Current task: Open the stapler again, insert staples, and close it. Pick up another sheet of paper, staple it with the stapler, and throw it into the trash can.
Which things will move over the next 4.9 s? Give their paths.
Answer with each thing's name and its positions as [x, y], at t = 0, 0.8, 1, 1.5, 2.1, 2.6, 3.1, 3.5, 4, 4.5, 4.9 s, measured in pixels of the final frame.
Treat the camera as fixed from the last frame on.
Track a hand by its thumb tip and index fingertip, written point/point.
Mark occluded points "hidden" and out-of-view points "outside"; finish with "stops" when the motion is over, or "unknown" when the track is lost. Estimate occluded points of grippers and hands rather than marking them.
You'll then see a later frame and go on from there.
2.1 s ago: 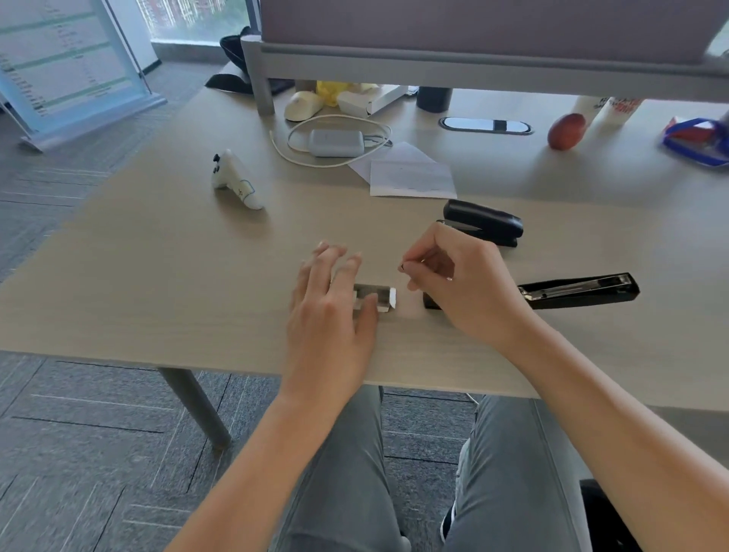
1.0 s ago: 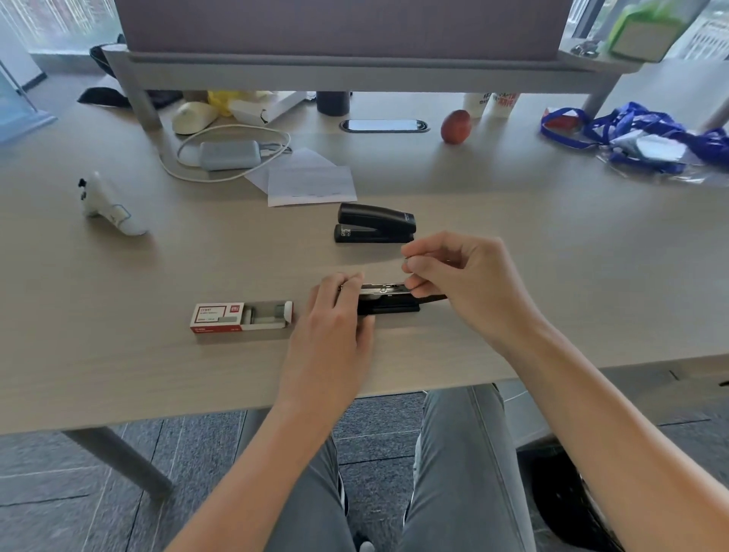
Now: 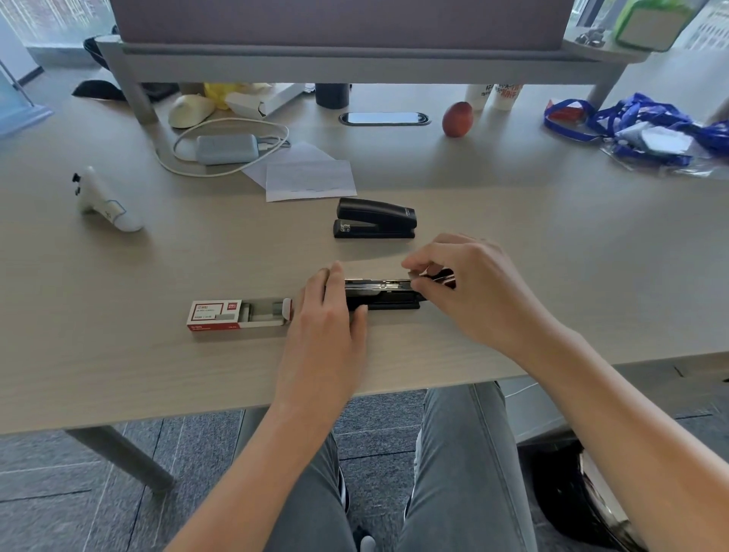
black stapler: [396, 294] [394, 294] [392, 295] [391, 295] [388, 296] [384, 297] [358, 301] [394, 297] [403, 294] [372, 290] [368, 272]
small strip of staples: [410, 273] [401, 280] [400, 283] [399, 283] hidden hidden hidden hidden hidden hidden hidden
left hand: [360, 305]/[334, 262] [364, 305]/[336, 264] [362, 306]/[335, 265] [363, 307]/[337, 265] [355, 307]/[328, 263] [350, 307]/[325, 276] [336, 311]/[336, 280] [353, 310]/[340, 266] [348, 309]/[341, 264] [346, 308]/[333, 257] [336, 276]/[330, 221]
right hand: [415, 279]/[405, 266] [412, 285]/[403, 280] [411, 286]/[405, 284] [411, 285]/[403, 284] [416, 286]/[403, 279] [413, 295]/[401, 287] [381, 296]/[350, 287] [430, 283]/[421, 281] [448, 266]/[449, 251] [383, 296]/[379, 270] [377, 287]/[376, 264]

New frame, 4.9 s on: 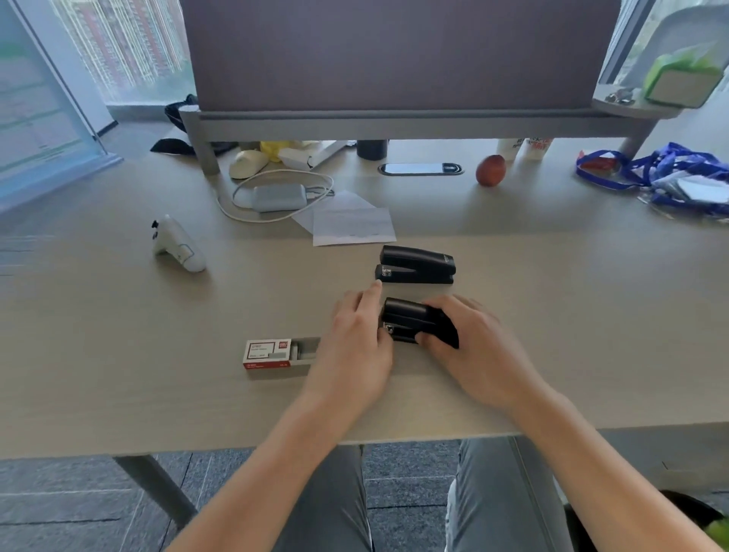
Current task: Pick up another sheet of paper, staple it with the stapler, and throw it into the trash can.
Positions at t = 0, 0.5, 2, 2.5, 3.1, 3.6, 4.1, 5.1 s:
black stapler: [415, 320] [395, 288] [443, 317] [475, 333] [482, 342] [474, 340] [472, 341] [458, 329]
white sheet of paper: [353, 226] [363, 223] [384, 243] [402, 266] [411, 286] [410, 282] [394, 278] [452, 290]
left hand: [383, 322]/[378, 270] [362, 249]/[348, 217] [347, 259]/[352, 249] [370, 266]/[381, 249] [386, 282]/[394, 263] [390, 306]/[374, 279] [376, 313]/[390, 295] [398, 266]/[401, 274]
right hand: [421, 333]/[419, 310] [399, 299]/[403, 281] [438, 286]/[453, 326] [469, 296]/[448, 315] [471, 298]/[451, 324] [463, 294]/[450, 324] [456, 300]/[449, 332] [498, 287]/[493, 289]

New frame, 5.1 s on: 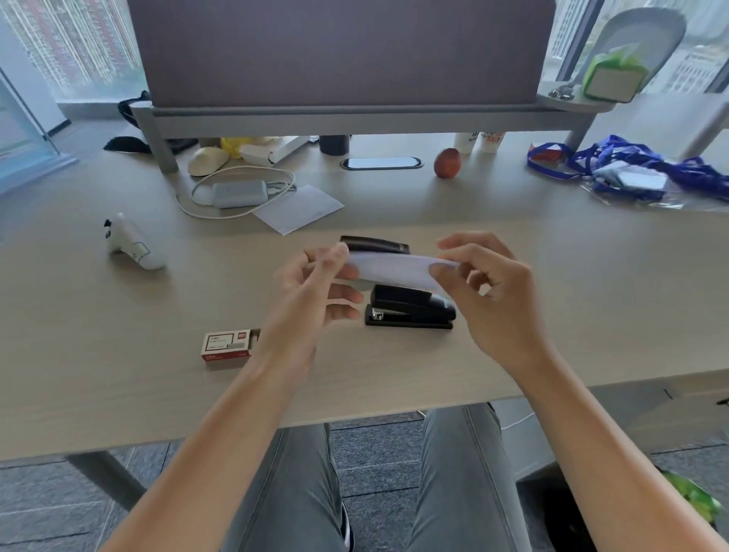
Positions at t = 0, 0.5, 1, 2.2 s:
white sheet of paper: [393, 271] [510, 317] [668, 370] outside
left hand: [342, 251]/[348, 258] [446, 282]/[448, 306] [583, 332]/[598, 346] outside/[713, 469]
right hand: [437, 267]/[431, 269] [577, 291]/[564, 296] outside outside

